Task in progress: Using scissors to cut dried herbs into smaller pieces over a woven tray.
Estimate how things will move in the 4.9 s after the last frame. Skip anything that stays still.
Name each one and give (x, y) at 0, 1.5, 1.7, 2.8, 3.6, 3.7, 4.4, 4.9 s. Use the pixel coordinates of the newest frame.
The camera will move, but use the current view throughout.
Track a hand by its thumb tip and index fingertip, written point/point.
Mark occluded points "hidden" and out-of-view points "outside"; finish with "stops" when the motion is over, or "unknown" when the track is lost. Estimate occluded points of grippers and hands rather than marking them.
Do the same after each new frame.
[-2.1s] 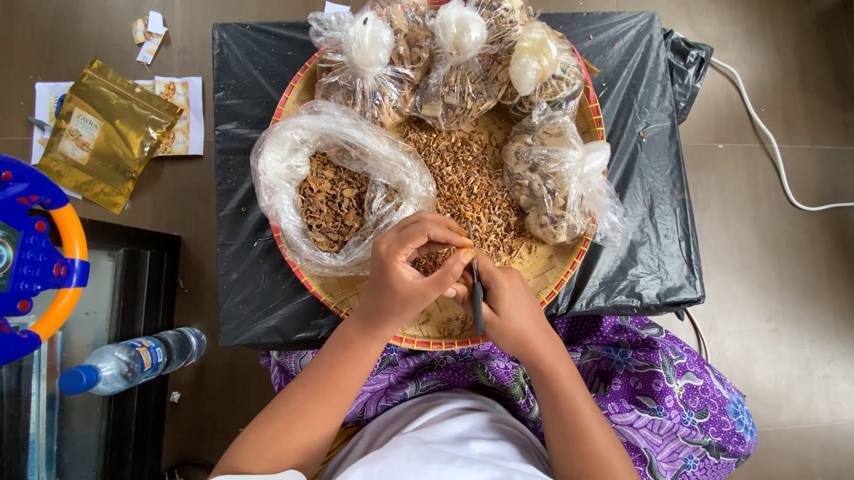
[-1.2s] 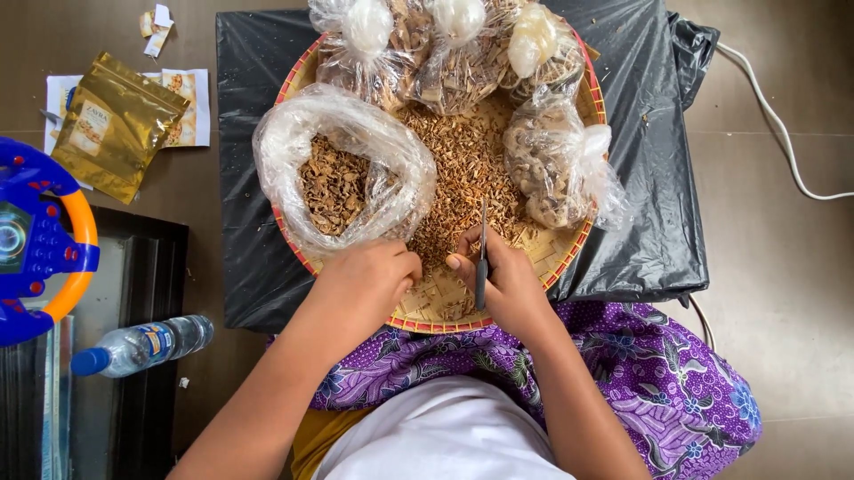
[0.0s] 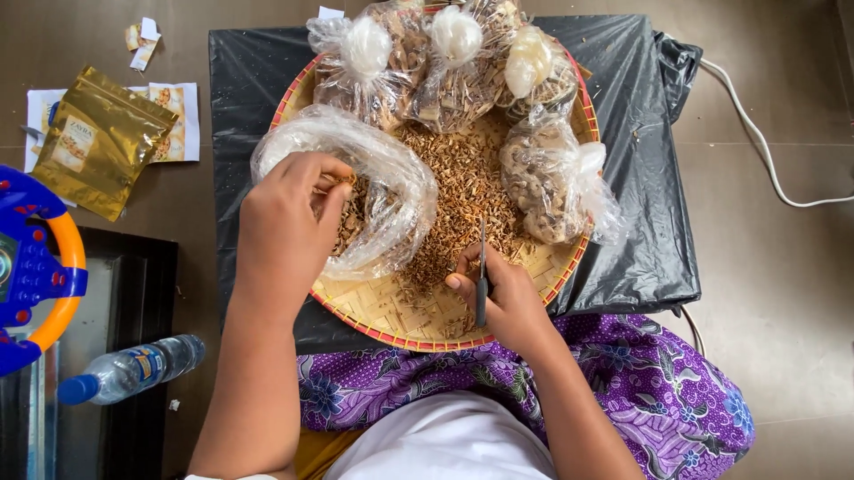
small dried herb piece: (350, 181) (491, 205) (493, 204) (487, 213) stops
left hand: (340, 189)/(342, 175) (484, 214)/(491, 201) (488, 207)/(488, 193) (478, 219)/(478, 212) (481, 222)/(478, 216) (482, 222)/(480, 216) (482, 220)/(483, 214) (479, 223)/(475, 215)
right hand: (450, 278)/(459, 277) (457, 276)/(464, 268) (460, 276)/(464, 268) (455, 273)/(475, 273) stops

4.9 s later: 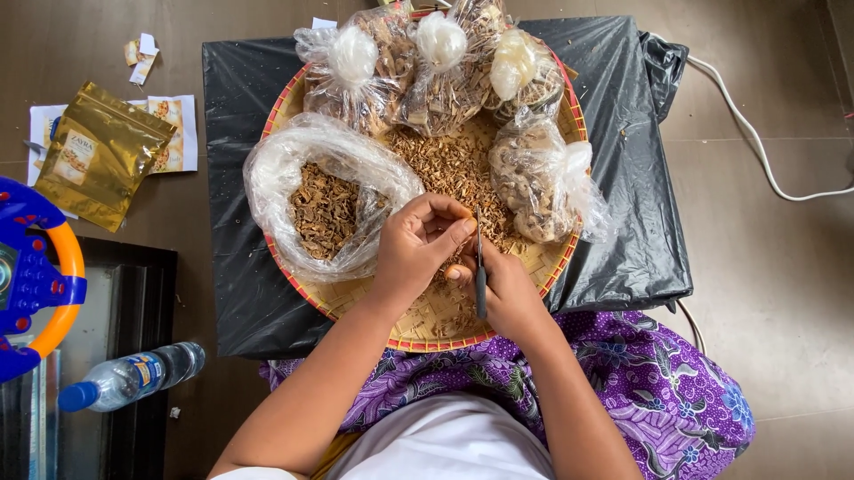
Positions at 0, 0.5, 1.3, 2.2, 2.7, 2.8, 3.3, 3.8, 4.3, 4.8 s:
left hand: (469, 226)/(466, 218) (472, 230)/(470, 222) (479, 235)/(479, 226) (471, 232)/(452, 222) (471, 229)/(443, 225) (470, 228)/(441, 226) (469, 226)/(438, 231) (474, 229)/(468, 201) (471, 236)/(477, 206) (470, 240)/(477, 206)
right hand: (444, 271)/(467, 276) (448, 280)/(467, 275) (453, 278)/(465, 270) (446, 279)/(465, 278) (445, 277)/(466, 279) (445, 281)/(465, 278) (445, 281)/(467, 282) (449, 288)/(468, 290) (464, 300)/(471, 297) (462, 298)/(469, 299)

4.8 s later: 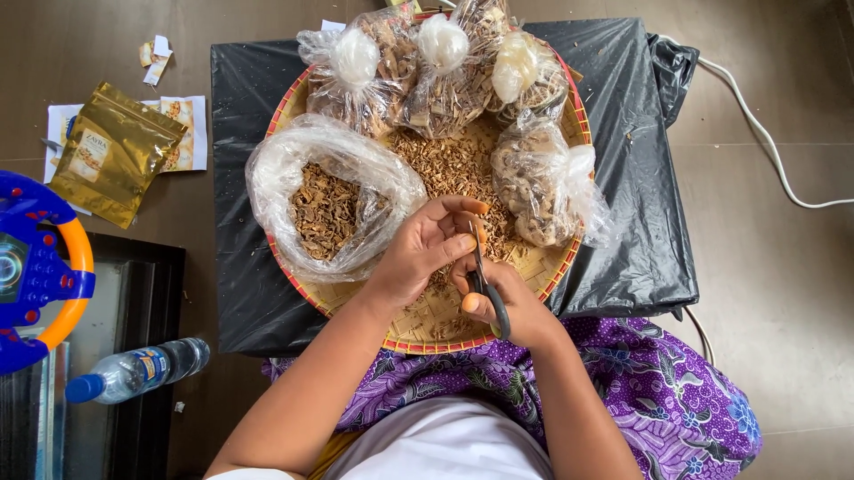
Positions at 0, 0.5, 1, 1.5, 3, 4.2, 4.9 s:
black-handled scissors: (484, 281) (483, 281) (462, 281) (463, 277) (474, 282) stops
left hand: (470, 241)/(478, 207) (458, 234)/(469, 190) (309, 203)/(321, 201) (301, 199)/(304, 199) (454, 250)/(453, 243) (450, 244)/(450, 230) (448, 244)/(448, 235)
right hand: (461, 299)/(469, 300) (452, 294)/(458, 285) (434, 293)/(449, 271) (433, 291)/(444, 266) (443, 302)/(461, 290) (439, 291)/(462, 290) (439, 291)/(463, 289)

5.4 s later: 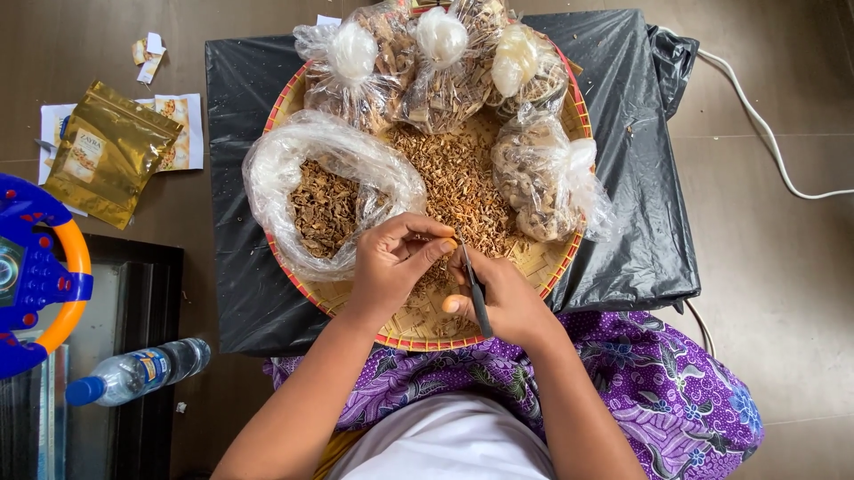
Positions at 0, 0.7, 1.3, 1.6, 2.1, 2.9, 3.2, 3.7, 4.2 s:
black-handled scissors: (472, 285) (474, 287) (477, 279) (477, 284) (479, 289) (469, 282) (470, 259) (468, 241) (467, 249)
small dried herb piece: (458, 240) (462, 247) (463, 243) (460, 239) (465, 244) (454, 235) (459, 207) stops
left hand: (449, 242)/(448, 233) (456, 252)/(454, 245) (457, 248)/(455, 241) (456, 242)/(452, 230) (458, 246)/(457, 243) (449, 238)/(448, 234) (451, 211)/(454, 209) (452, 209)/(454, 200) (450, 208)/(452, 199)
right hand: (438, 306)/(460, 286) (440, 303)/(458, 287) (443, 288)/(465, 286) (441, 304)/(466, 285) (441, 313)/(463, 281) (437, 297)/(464, 287) (432, 270)/(458, 258) (430, 242)/(458, 247) (430, 265)/(457, 250)

